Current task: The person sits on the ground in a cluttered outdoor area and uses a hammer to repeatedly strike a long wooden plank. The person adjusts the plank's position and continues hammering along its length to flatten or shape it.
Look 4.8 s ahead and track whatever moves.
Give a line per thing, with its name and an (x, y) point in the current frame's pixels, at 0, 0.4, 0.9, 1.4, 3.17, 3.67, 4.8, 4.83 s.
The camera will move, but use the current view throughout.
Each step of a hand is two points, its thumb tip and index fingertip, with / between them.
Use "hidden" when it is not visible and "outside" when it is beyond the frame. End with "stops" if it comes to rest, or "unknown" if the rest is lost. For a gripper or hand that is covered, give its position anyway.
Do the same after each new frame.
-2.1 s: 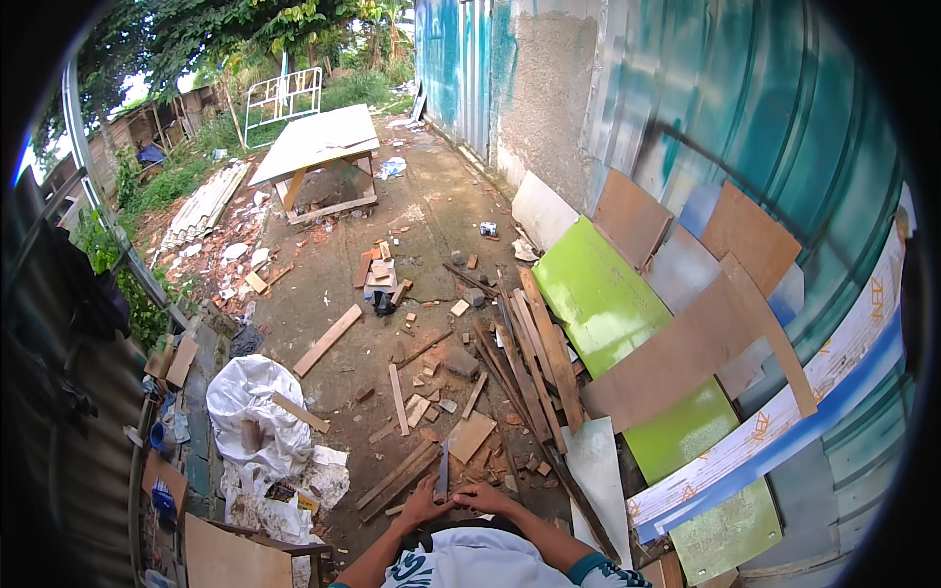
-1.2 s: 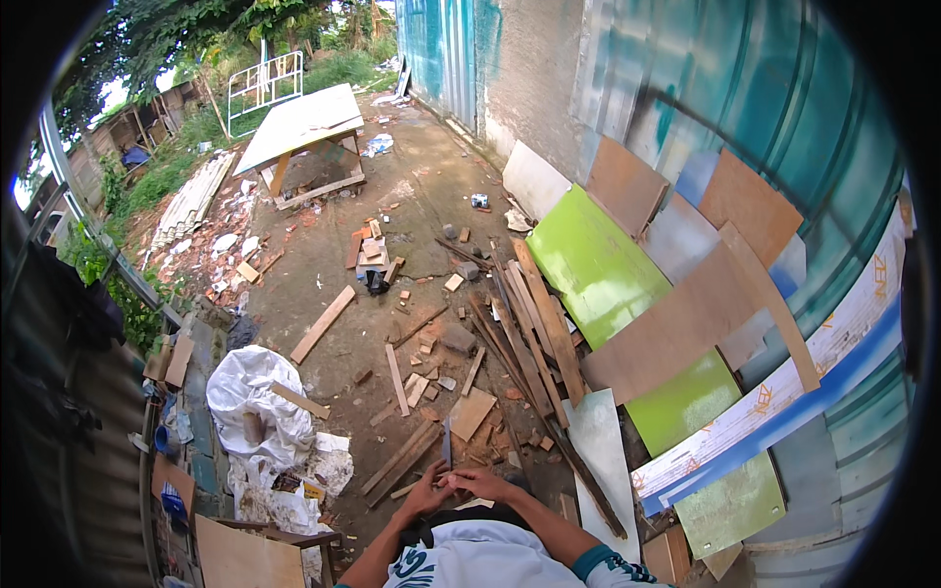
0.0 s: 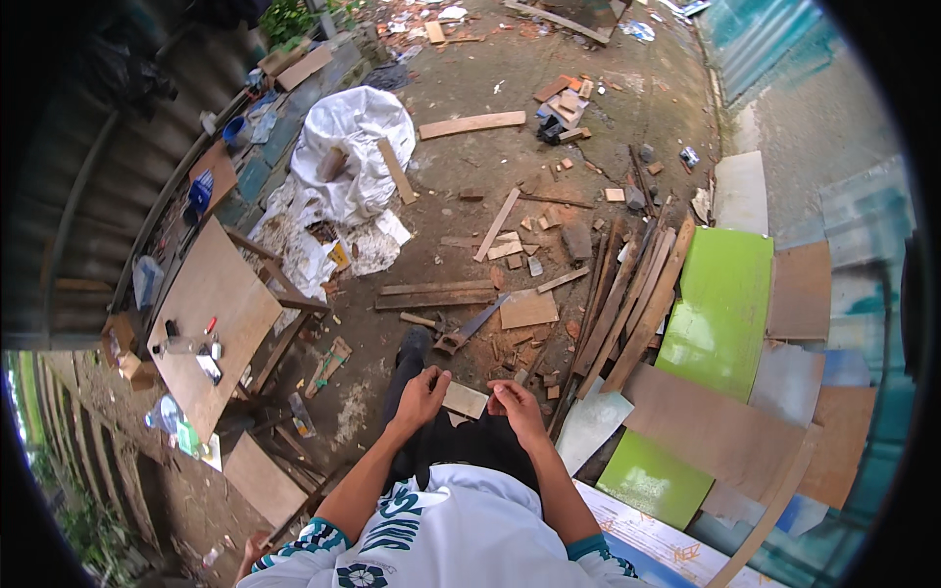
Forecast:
hammer with wooden handle: (422, 320) (422, 320) (422, 320) (422, 320) hidden (458, 300) (510, 349) (509, 349)
left hand: (449, 374)/(442, 385) (440, 371)/(441, 389) (434, 349)/(432, 349) (442, 314)/(443, 306) (433, 319)/(434, 308) (423, 293)/(419, 286) (461, 363)/(450, 346) (461, 363)/(450, 346)
right hand: (499, 387)/(489, 388) (501, 360)/(492, 363) (486, 360)/(480, 364) (460, 348)/(464, 356) (431, 329)/(434, 327) (463, 321)/(469, 314) (503, 351)/(508, 348) (503, 351)/(508, 347)

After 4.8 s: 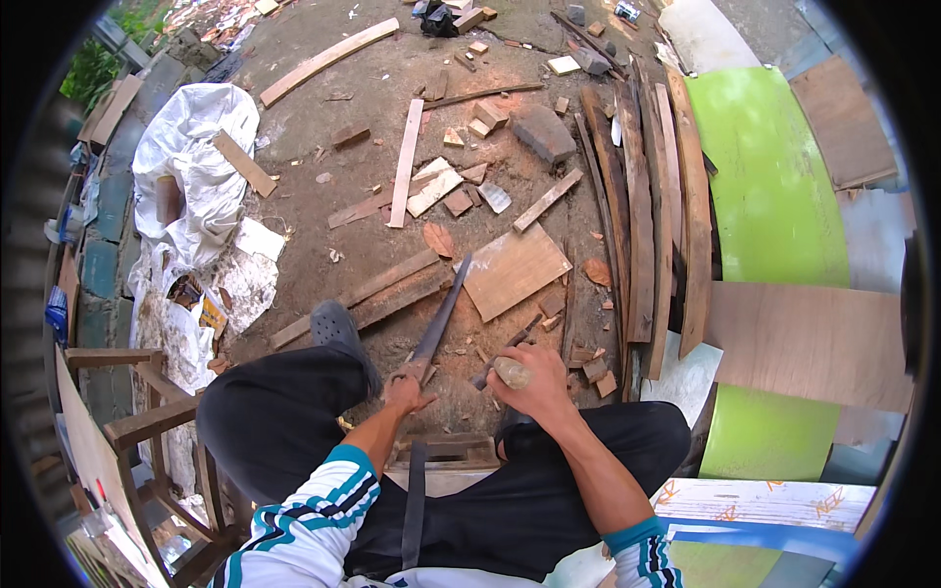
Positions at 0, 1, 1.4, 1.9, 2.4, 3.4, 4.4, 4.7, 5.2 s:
hand saw with wooden handle: (434, 329) (458, 278) (493, 274) (433, 287) (538, 281) (573, 348) (542, 405) stops
hammer with wooden handle: (507, 369) (532, 350) (610, 348) (584, 336) (679, 421) (688, 447) (683, 454) (682, 457) (677, 460)
left hand: (437, 399)/(409, 378) (453, 301)/(456, 314) (473, 294)/(478, 308) (420, 305)/(403, 292) (535, 286)/(540, 297) (592, 363)/(573, 357) (543, 425)/(532, 435) (549, 431)/(539, 441) (539, 433)/(527, 443)
right hand: (496, 375)/(503, 362) (518, 346)/(529, 339) (580, 334)/(586, 326) (561, 311)/(559, 318) (666, 378)/(660, 380) (668, 414)/(657, 414) (658, 429)/(656, 429) (658, 433)/(657, 431) (649, 438)/(651, 438)

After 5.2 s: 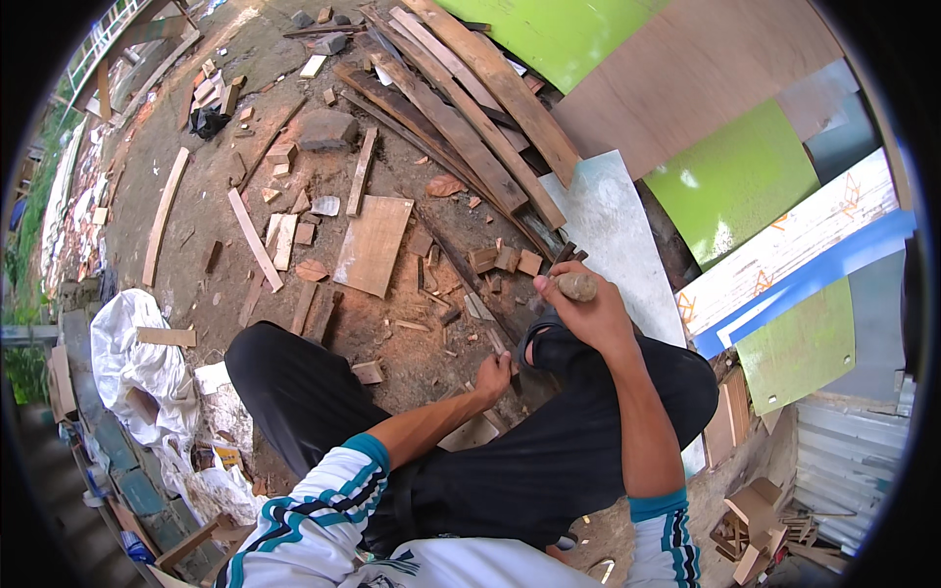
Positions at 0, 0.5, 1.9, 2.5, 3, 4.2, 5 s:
hand saw with wooden handle: (491, 329) (483, 325) (438, 316) (492, 313) (481, 304) (256, 228) (256, 228)
hammer with wooden handle: (570, 281) (558, 281) (340, 366) (349, 312) (354, 306) (327, 337) (428, 360)
left hand: (506, 350)/(507, 366) (509, 353)/(500, 367) (335, 295)/(349, 308) (370, 279)/(365, 292) (382, 291)/(375, 307) (342, 309)/(337, 319) (450, 326)/(461, 329)
right hand: (539, 282)/(555, 279) (529, 285)/(544, 278) (361, 364)/(332, 349) (510, 342)/(528, 332) (503, 342)/(509, 333) (357, 292)/(370, 287) (439, 307)/(439, 335)

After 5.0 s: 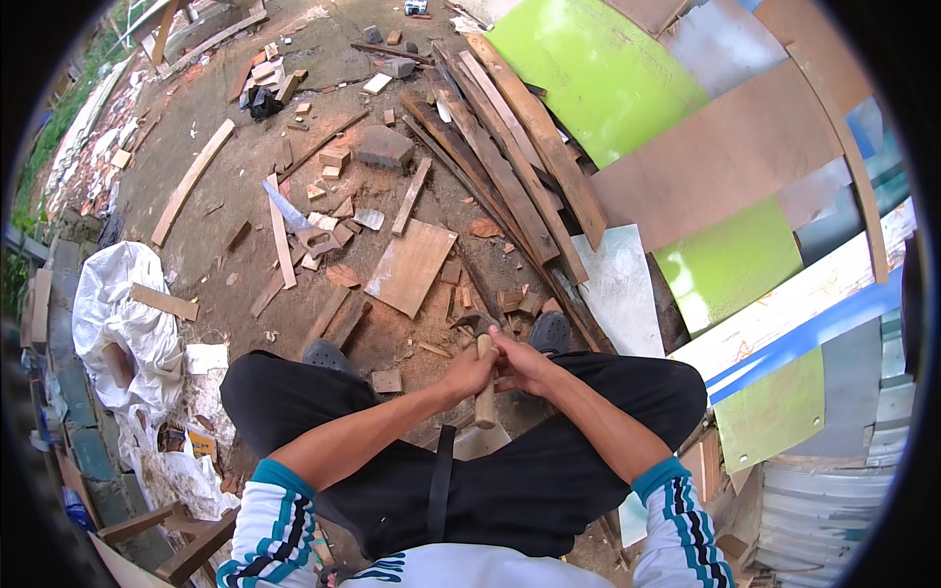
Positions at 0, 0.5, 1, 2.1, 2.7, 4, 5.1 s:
hammer with wooden handle: (484, 370) (517, 373) (479, 347) (458, 377) stops
long dark wooden stick: (482, 287) (482, 287) (482, 287) (501, 276) (495, 284) (490, 216) (422, 172)
left hand: (498, 347)/(500, 354) (492, 371)/(478, 358) (458, 321)/(449, 299) (439, 364)/(429, 346) (433, 365)/(424, 345) (443, 363)/(432, 346) (437, 374)/(428, 355)
right hand: (490, 329)/(479, 356) (500, 371)/(504, 378) (480, 365)/(487, 367) (525, 336)/(534, 320) (538, 293)/(543, 288) (519, 252)/(521, 246) (509, 326)/(526, 323)

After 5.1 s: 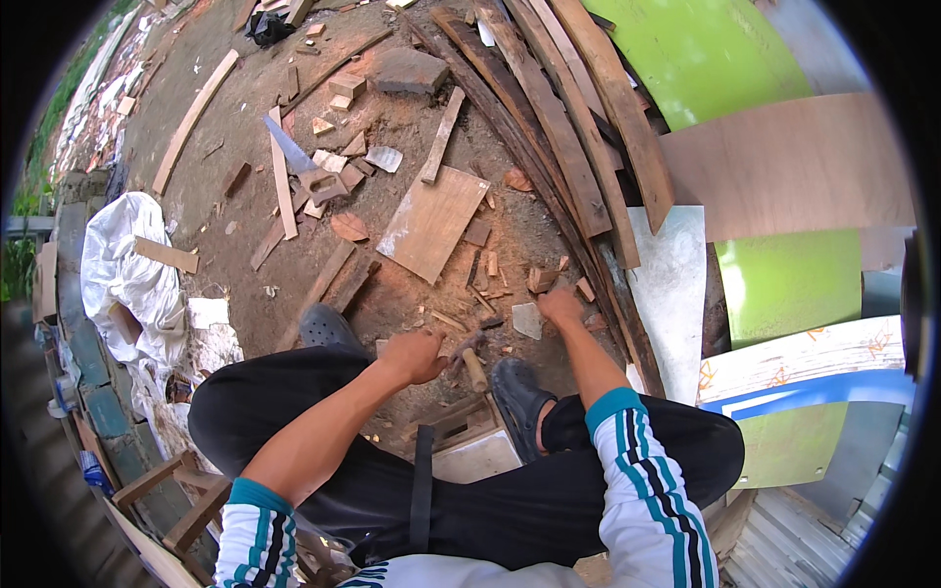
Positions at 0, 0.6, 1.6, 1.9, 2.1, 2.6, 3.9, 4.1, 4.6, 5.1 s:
hammer with wooden handle: (472, 365) (475, 357) (512, 316) (507, 300) hidden hidden (330, 465) (330, 465) hidden hidden
small plywood board with white-stained edge: (434, 222) (434, 222) (437, 219) (421, 234) (338, 306) (247, 342) (249, 401) (250, 397) (275, 390) (305, 404)
left hand: (446, 361)/(440, 335) (425, 341)/(418, 317) (443, 266)/(445, 283) (415, 254)/(424, 267) (334, 281)/(339, 292) (217, 347)/(210, 345) (188, 356)/(203, 349) (208, 325)/(218, 327) (273, 313)/(267, 322) (275, 313)/(283, 328)
right hand: (541, 299)/(561, 296) (469, 364)/(476, 358) (514, 327)/(517, 329) (500, 300)/(506, 299) (475, 304)/(480, 295) (438, 346)/(454, 341) (211, 377)/(221, 361) (215, 334)/(221, 328) (290, 309)/(295, 314) (288, 319)/(291, 327)

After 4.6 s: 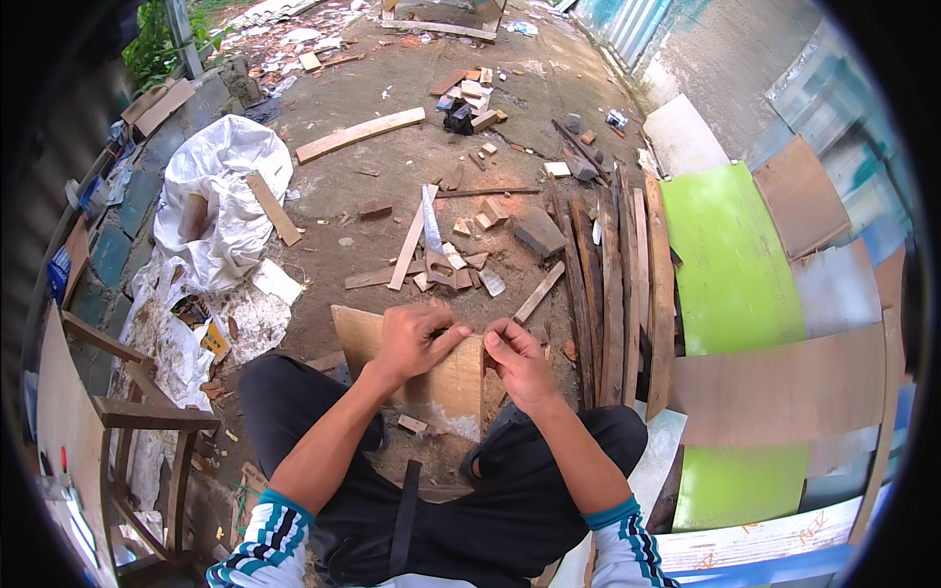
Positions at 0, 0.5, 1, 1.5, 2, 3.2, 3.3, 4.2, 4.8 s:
small plywood board with white-stained edge: (416, 373) (434, 395) (415, 385) (426, 399) (435, 394) (420, 398) (421, 396) (417, 389) (392, 361)
left hand: (464, 327)/(447, 329) (463, 328)/(448, 341) (462, 346)/(443, 345) (462, 348)/(441, 358) (459, 335)/(445, 348) (466, 338)/(448, 349) (467, 336)/(448, 348) (465, 335)/(443, 346) (446, 335)/(420, 336)
right hand: (492, 332)/(485, 338) (485, 336)/(474, 342) (476, 352)/(478, 356) (475, 358)/(478, 363) (487, 345)/(492, 345) (484, 356)/(488, 358) (484, 354)/(488, 355) (486, 349)/(486, 346) (514, 319)/(510, 328)

